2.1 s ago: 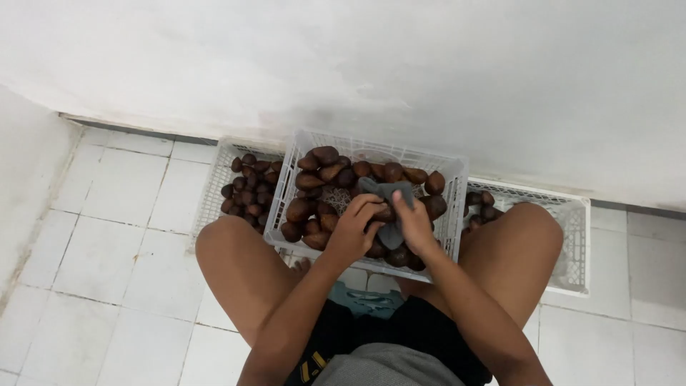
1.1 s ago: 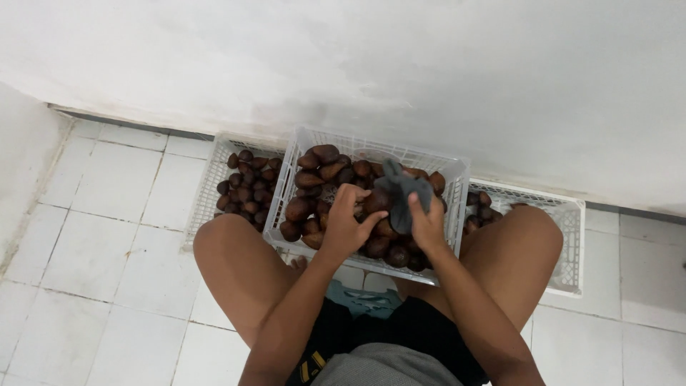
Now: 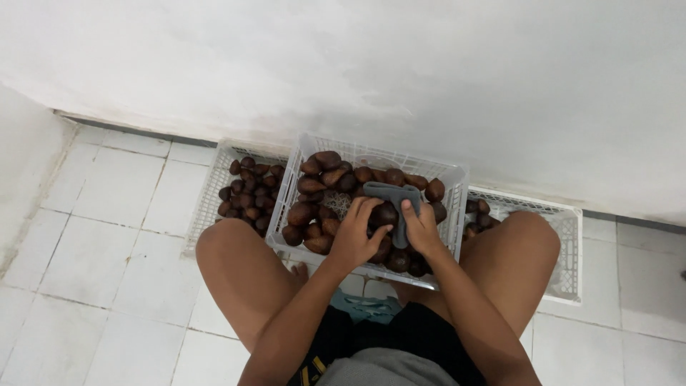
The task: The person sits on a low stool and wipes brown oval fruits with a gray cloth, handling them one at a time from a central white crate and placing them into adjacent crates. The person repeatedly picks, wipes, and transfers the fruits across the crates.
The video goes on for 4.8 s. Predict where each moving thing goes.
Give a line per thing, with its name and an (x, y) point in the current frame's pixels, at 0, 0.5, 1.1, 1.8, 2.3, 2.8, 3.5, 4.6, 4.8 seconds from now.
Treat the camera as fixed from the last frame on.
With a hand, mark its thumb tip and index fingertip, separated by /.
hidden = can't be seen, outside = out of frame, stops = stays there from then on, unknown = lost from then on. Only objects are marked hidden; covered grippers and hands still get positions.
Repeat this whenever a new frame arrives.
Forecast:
round brown fruit: (384, 216) (379, 205) (380, 202) (392, 216) (385, 212) (381, 211) (372, 200) (373, 205) (371, 208)
left hand: (391, 223)/(385, 201) (384, 217)/(369, 202) (382, 213)/(377, 185) (390, 230)/(390, 205) (388, 220)/(384, 199) (381, 222)/(380, 205) (377, 210)/(368, 192) (377, 216)/(372, 191) (376, 218)/(367, 196)
right hand: (409, 196)/(401, 220) (419, 185)/(399, 192) (419, 182)/(404, 188) (407, 187)/(408, 210) (410, 194)/(399, 196) (408, 191)/(389, 198) (405, 193)/(385, 204) (418, 187)/(400, 190) (409, 196)/(392, 199)

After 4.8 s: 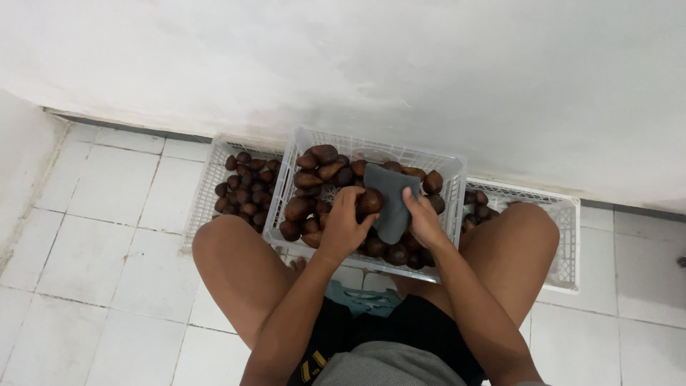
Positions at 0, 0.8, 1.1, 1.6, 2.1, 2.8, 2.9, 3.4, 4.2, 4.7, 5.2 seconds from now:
gray cloth: (391, 198) (402, 194) (386, 199) (395, 201) (397, 194) (413, 183) (400, 185) (392, 194) (408, 182) (392, 193) (399, 194)
round brown fruit: (369, 202) (374, 205) (375, 210) (383, 202) (379, 202) (372, 191) (372, 190) (369, 197) (365, 188) (380, 201) (377, 194)
left hand: (374, 211)/(365, 189) (384, 217)/(367, 191) (386, 220)/(368, 191) (391, 216)/(380, 189) (385, 215)/(377, 189) (375, 197)/(364, 189) (378, 198)/(364, 186) (385, 204)/(365, 190) (368, 193)/(358, 180) (386, 212)/(376, 190) (378, 205)/(374, 181)
right hand: (408, 189)/(390, 192) (415, 198)/(406, 200) (394, 202)/(376, 201) (406, 176)/(387, 190) (385, 197)/(389, 194) (419, 178)/(412, 184) (418, 186)/(407, 183) (407, 195)/(389, 198) (436, 181)/(419, 169) (395, 186)/(388, 207) (409, 177)/(398, 189)

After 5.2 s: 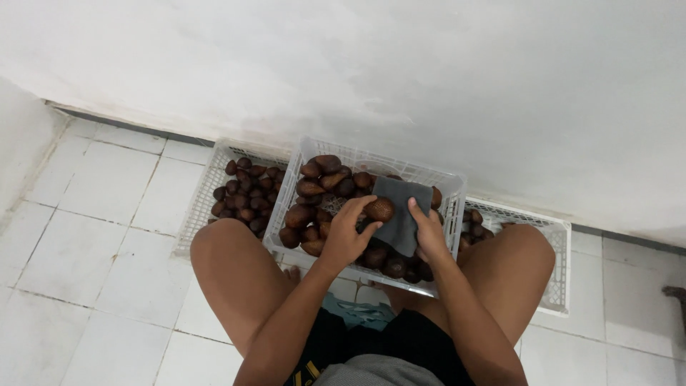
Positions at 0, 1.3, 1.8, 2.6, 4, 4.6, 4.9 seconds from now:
round brown fruit: (379, 209) (385, 214) (376, 225) (381, 211) (375, 207) stops
left hand: (381, 220)/(377, 196) (394, 228)/(384, 198) (386, 230)/(382, 215) (382, 225)/(378, 194) (380, 220)/(369, 195) stops
right hand: (412, 194)/(399, 205) (415, 201)/(397, 208) (388, 226)/(384, 195) (416, 200)/(396, 205) (416, 216)/(405, 208) (415, 218)/(407, 206) (415, 218)/(403, 213)

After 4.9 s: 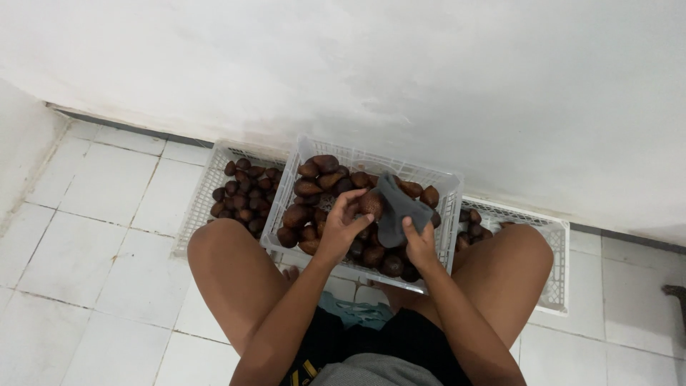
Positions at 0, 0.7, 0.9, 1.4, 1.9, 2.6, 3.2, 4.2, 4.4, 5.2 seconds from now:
gray cloth: (400, 209) (404, 210) (385, 213) (395, 217) (399, 218) (390, 214) (407, 212) (416, 207) (421, 204) (377, 188)
round brown fruit: (371, 203) (374, 206) (367, 215) (370, 207) (380, 217) (367, 217) (390, 224) (391, 220) (374, 207) (359, 209)
left hand: (373, 216)/(366, 193) (377, 217)/(374, 191) (378, 224)/(372, 207) (373, 216)/(368, 192) (386, 232)/(377, 203) (380, 223)/(366, 211) (384, 232)/(388, 217) (390, 232)/(386, 213) (375, 215)/(360, 204) (364, 222)/(348, 200)
right hand: (412, 217)/(400, 212) (416, 212)/(409, 202) (383, 226)/(382, 193) (410, 197)/(397, 205) (402, 200)/(391, 209) (386, 232)/(392, 201) (410, 203)/(406, 225) (428, 191)/(419, 211) (440, 200)/(428, 199) (381, 167)/(386, 181)

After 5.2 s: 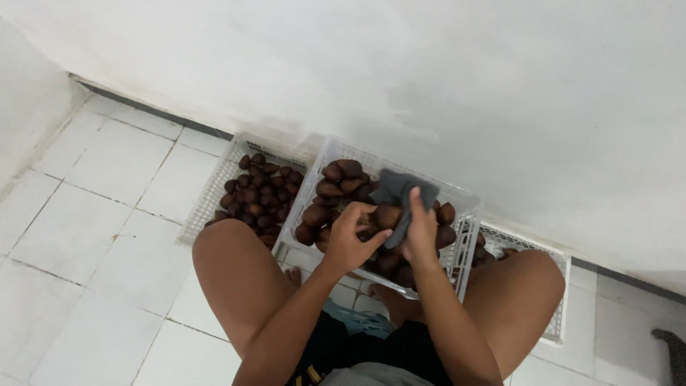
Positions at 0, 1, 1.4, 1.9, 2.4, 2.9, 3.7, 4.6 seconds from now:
gray cloth: (403, 198) (337, 208) (341, 198) (311, 217) (326, 209) (342, 212) (270, 201) (255, 258)
round brown fruit: (386, 217) (322, 219) (324, 218) (307, 232) (314, 224) (329, 223) (248, 205) hidden
left hand: (390, 230)/(376, 206) (325, 227)/(318, 208) (322, 225)/(313, 208) (324, 230)/(313, 209) (318, 232)/(307, 216) (328, 233)/(318, 215) (240, 215)/(233, 203) (181, 185)/(175, 173)
right hand: (412, 179)/(410, 193) (335, 189)/(327, 206) (346, 181)/(347, 206) (313, 222)/(304, 198) (328, 196)/(329, 225) (344, 188)/(336, 213) (248, 186)/(267, 184) (250, 237)/(263, 250)

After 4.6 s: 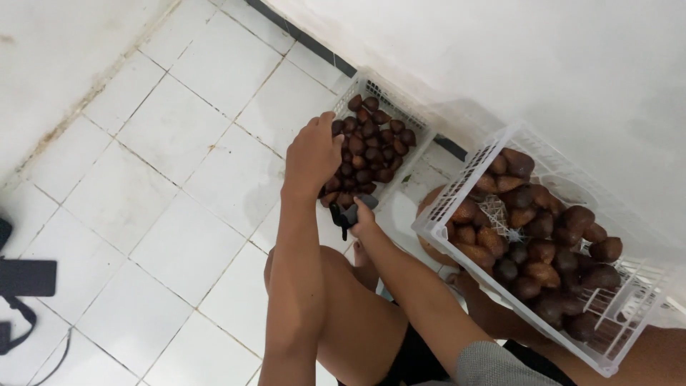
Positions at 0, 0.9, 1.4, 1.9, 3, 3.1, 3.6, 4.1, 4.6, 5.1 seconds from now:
gray cloth: (349, 212) (393, 191) (633, 240) outside outside outside (669, 266) (603, 260) (601, 270) (610, 271)
elongated brown fruit: (522, 217) (522, 217) (522, 217) (522, 217) (540, 219) (544, 219) (601, 250) (584, 269) (591, 259) (597, 264)
left hand: (341, 138)/(333, 119) (358, 123)/(359, 111) (469, 161)/(466, 152) (546, 254)/(544, 245) (511, 247)/(537, 239) (515, 246)/(544, 235) (584, 256)/(581, 232) (582, 274)/(563, 255) (601, 282)/(579, 240) (605, 285)/(582, 246)
right hand: (352, 191)/(356, 205) (393, 178)/(398, 169) (646, 228)/(637, 227) outside outside outside (680, 261)/(674, 260) (605, 257)/(581, 261) (599, 259)/(596, 253) (608, 255)/(605, 258)

